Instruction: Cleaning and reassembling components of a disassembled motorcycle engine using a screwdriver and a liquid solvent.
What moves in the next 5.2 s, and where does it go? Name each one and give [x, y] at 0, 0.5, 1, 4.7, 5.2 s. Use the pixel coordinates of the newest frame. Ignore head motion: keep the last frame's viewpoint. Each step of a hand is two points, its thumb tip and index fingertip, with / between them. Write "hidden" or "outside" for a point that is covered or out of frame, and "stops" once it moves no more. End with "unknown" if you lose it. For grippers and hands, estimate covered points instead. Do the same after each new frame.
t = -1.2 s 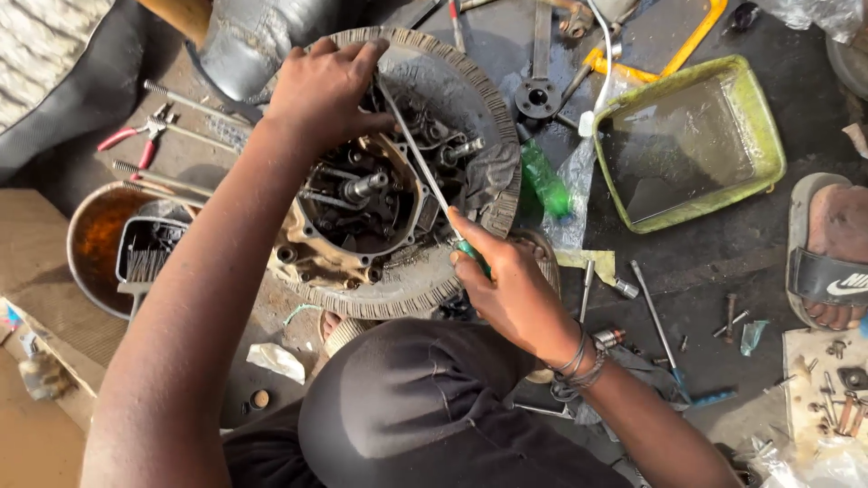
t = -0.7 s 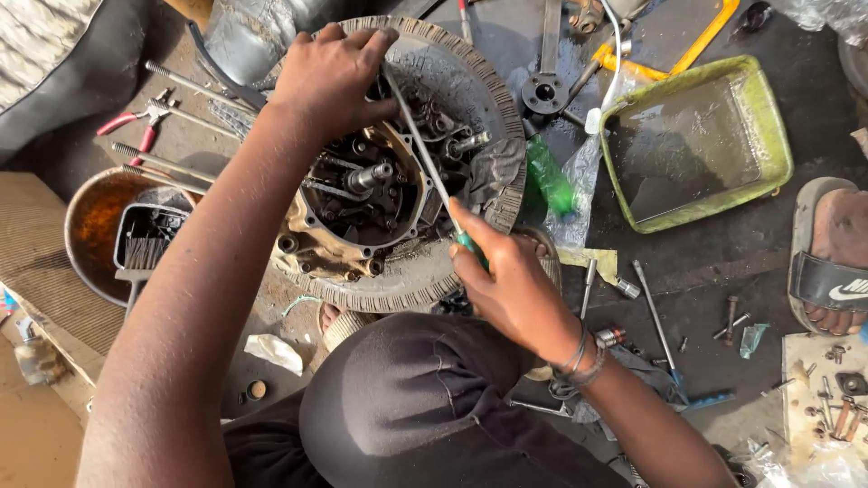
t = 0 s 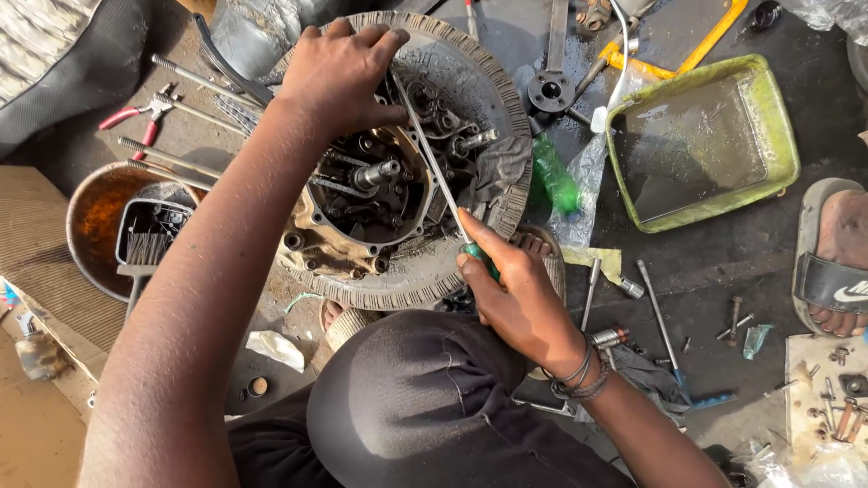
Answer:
green-handled long screwdriver: [449, 198] [449, 203] [466, 217] [446, 69] [451, 92]
metal engine crankcase: [366, 186] [364, 189] [365, 174] [229, 299] [229, 299]
dark cloth rag: hidden hidden hidden [418, 430] [440, 360]
left hand: [400, 122]/[397, 30] [401, 118]/[395, 32] [366, 62]/[368, 7] [335, 396]/[382, 327] [431, 337]/[450, 321]
right hand: [461, 265]/[458, 213] [457, 246]/[451, 200] [480, 286]/[477, 232] [771, 183]/[760, 191] unknown

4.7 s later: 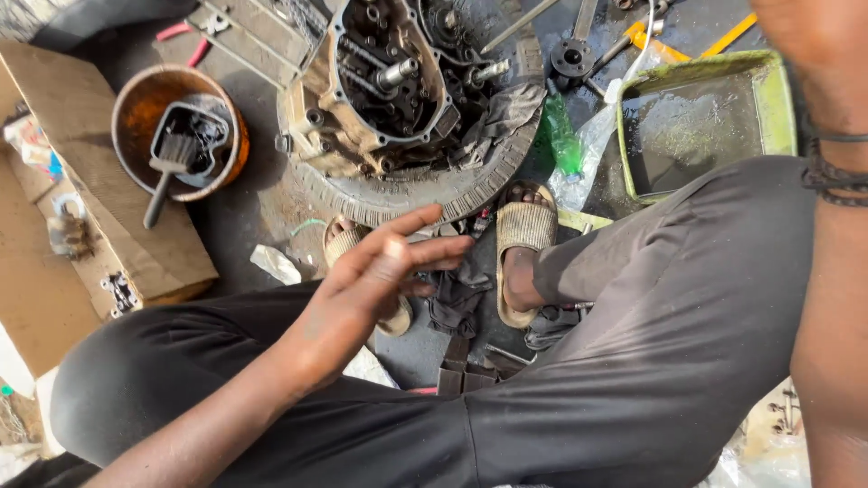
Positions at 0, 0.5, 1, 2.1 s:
green-handled long screwdriver: [522, 23] [532, 27] [547, 32] [589, 82]
dark cloth rag: [457, 298] [451, 325] [441, 226] outside
left hand: [394, 232]/[435, 207] [446, 303]/[467, 291] [427, 280]/[454, 260] [51, 99]/[213, 59]

